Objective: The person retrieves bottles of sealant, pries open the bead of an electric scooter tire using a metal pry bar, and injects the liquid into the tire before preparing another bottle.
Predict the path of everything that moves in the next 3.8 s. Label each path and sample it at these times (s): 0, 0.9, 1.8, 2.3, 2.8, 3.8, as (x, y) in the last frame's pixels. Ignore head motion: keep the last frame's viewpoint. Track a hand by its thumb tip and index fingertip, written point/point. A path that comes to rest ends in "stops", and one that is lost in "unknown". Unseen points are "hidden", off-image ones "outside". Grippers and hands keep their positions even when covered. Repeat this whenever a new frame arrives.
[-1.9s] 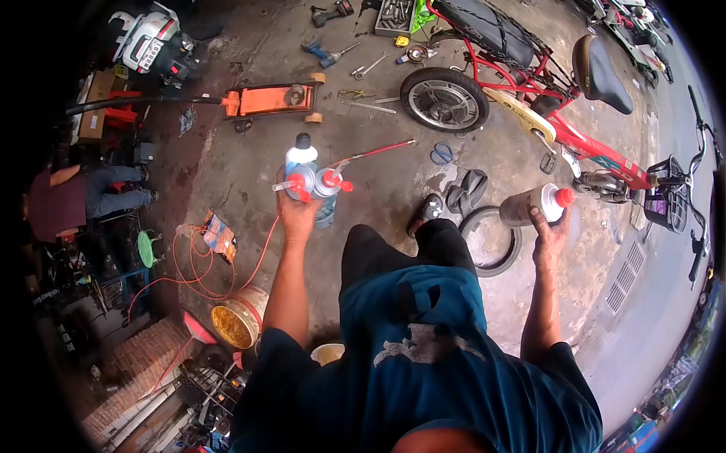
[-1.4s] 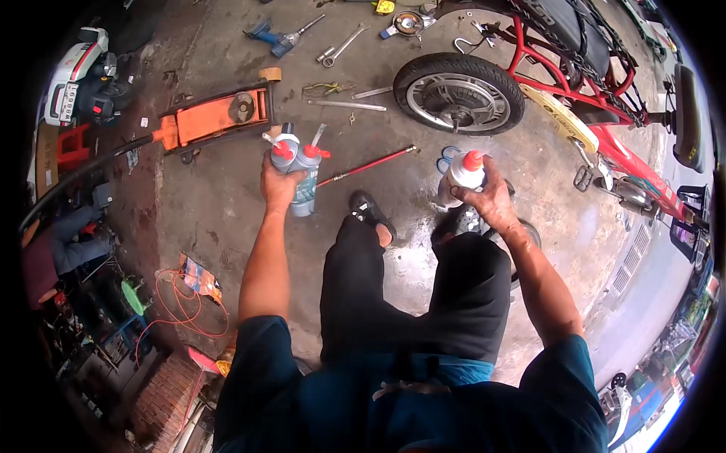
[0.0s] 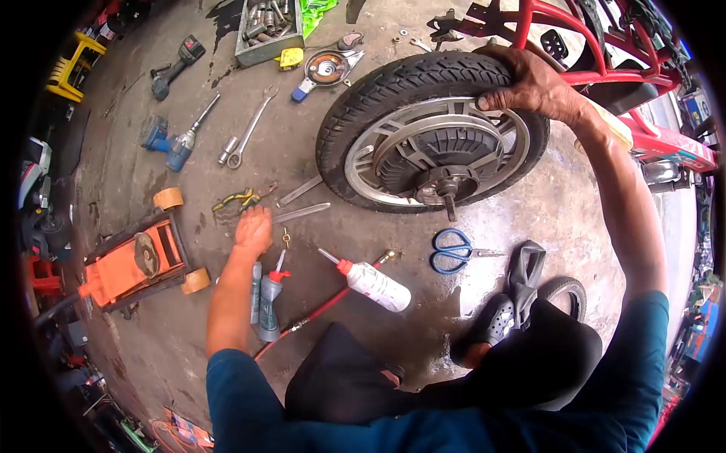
white sealant bottle with red label: (375, 285) (375, 285) (375, 285) (375, 285) (375, 285) (406, 283)
flat metal pry bar: (295, 214) (319, 185) (387, 142) (398, 172) (436, 175) (556, 230)
scooter wheel with black tire: (432, 136) (427, 153) (431, 139) (432, 138) (437, 132) (437, 132)
left hand: (262, 231)/(265, 218) (263, 249)/(270, 218) (411, 253)/(394, 174) (401, 251)/(399, 195) (419, 237)/(429, 164) (397, 255)/(383, 258)
right hand: (483, 109)/(474, 61) (476, 137)/(463, 102) (483, 108)/(462, 53) (483, 147)/(482, 112) (465, 276)/(485, 187) (544, 283)/(554, 252)

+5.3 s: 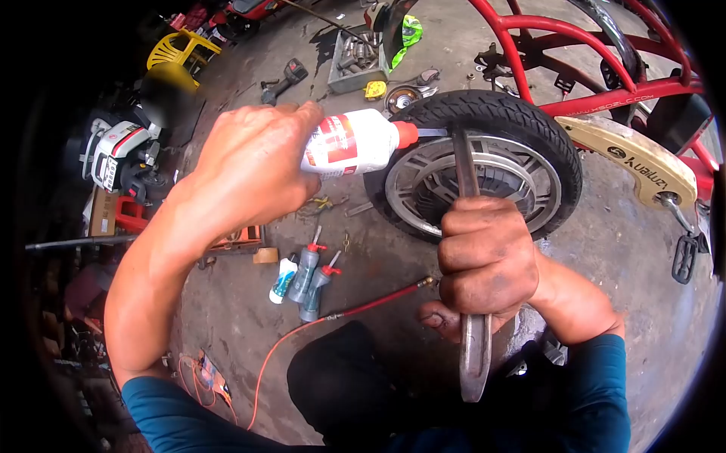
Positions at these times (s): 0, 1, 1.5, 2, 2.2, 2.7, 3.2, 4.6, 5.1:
white sealant bottle with red label: (344, 144) (347, 139) (341, 132) (357, 128) (369, 122) (385, 117) (389, 118) (385, 118) (373, 117)
left hand: (292, 175)/(301, 129) (300, 150)/(311, 125) (285, 159)/(298, 116) (295, 151)/(313, 108) (302, 144)/(323, 101) (322, 127)/(342, 100) (326, 122)/(341, 106) (313, 123)/(338, 103) (295, 130)/(332, 86)

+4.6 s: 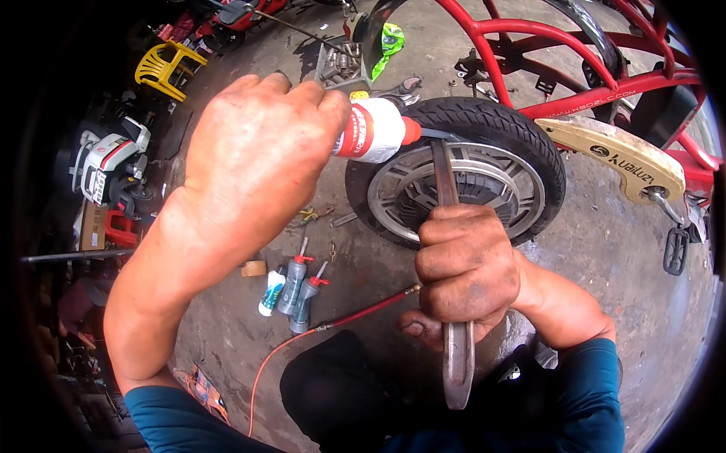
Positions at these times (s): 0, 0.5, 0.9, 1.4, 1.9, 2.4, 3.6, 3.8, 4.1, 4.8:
white sealant bottle with red label: (357, 130) (346, 129) (332, 146) (325, 149) (321, 148) (329, 149) (323, 155) (325, 155) (331, 154) (329, 149)
left hand: (289, 137)/(312, 117) (272, 145)/(306, 101) (281, 153)/(292, 133) (272, 166)/(287, 142) (255, 173)/(275, 133) (262, 172)/(283, 133) (255, 177)/(274, 138) (257, 176)/(277, 137) (266, 171)/(284, 139) (269, 168)/(282, 143)
right hand: (408, 314)/(443, 301) (408, 314)/(446, 301) (406, 312)/(452, 298) (406, 315)/(451, 299) (411, 316)/(454, 302) (413, 319)/(453, 308) (414, 316)/(461, 307) stops

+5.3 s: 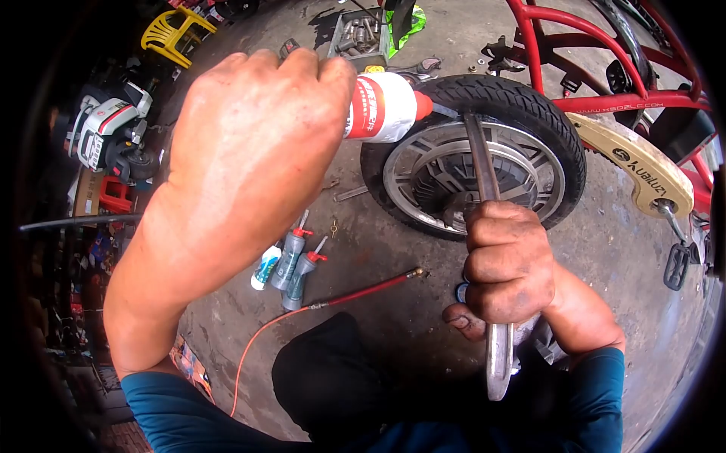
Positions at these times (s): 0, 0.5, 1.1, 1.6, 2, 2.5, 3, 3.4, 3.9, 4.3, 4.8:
left hand: (283, 125)/(314, 84) (289, 119)/(314, 90) (287, 125)/(319, 83) (289, 124)/(316, 89) (289, 122)/(313, 94) (286, 123)/(318, 82) (291, 120)/(318, 90) (292, 118)/(318, 91) (291, 120)/(322, 84) (296, 113)/(321, 90) (294, 112)/(324, 82)

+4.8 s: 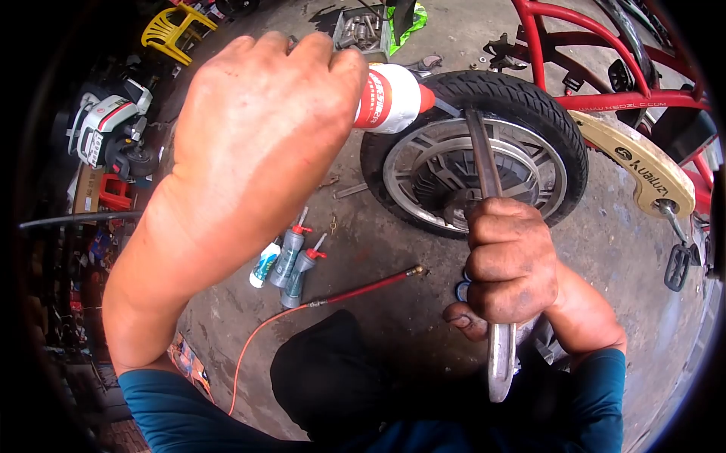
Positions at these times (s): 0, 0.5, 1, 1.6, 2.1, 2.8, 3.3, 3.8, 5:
white sealant bottle with red label: (373, 97) (371, 100) (367, 97) (373, 109) (372, 107) (376, 110) (374, 107) (369, 107) (375, 112)
left hand: (293, 106)/(323, 75) (297, 105)/(323, 82) (296, 104)/(316, 87) (295, 118)/(318, 95) (302, 118)/(313, 101) (301, 124)/(322, 96) (305, 114)/(320, 96) (299, 112)/(314, 98) (298, 124)/(317, 102)

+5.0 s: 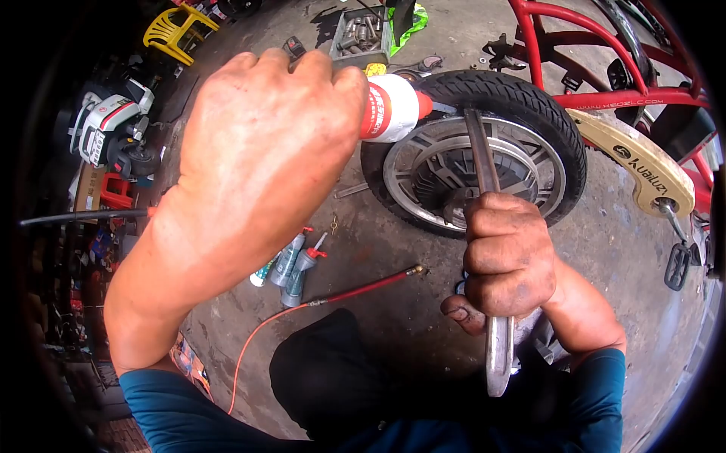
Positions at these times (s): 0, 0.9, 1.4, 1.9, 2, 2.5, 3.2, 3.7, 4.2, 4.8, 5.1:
white sealant bottle with red label: (374, 108) (367, 104) (369, 109) (368, 114) (369, 116) (266, 216) (204, 291) stops
grey sealant bottle with red cap: (297, 277) (297, 277) (297, 277) (297, 277) (297, 277) (297, 277) (306, 271) (323, 290) (331, 298) (328, 259) (332, 267)
flat metal pry bar: (496, 239) (496, 238) (495, 238) (496, 238) (495, 238) (470, 250) (465, 218) (461, 227) (447, 245) (459, 233) (504, 221)
left hand: (300, 120)/(319, 98) (299, 109)/(319, 91) (306, 118)/(323, 102) (309, 115)/(325, 95) (312, 116)/(328, 96) (281, 225)/(265, 209) (326, 288)/(301, 267) (346, 302)/(333, 268) (350, 315)/(343, 277) (344, 271)/(323, 243) (331, 294)/(309, 264)
right hand: (444, 295)/(490, 287) (444, 297)/(493, 286) (445, 294)/(495, 286) (446, 293)/(494, 285) (447, 293)/(495, 285) (445, 309)/(476, 273) (451, 280)/(481, 260) (444, 299)/(481, 274) (427, 329)/(475, 285) (447, 290)/(477, 268) (502, 188)/(525, 217)

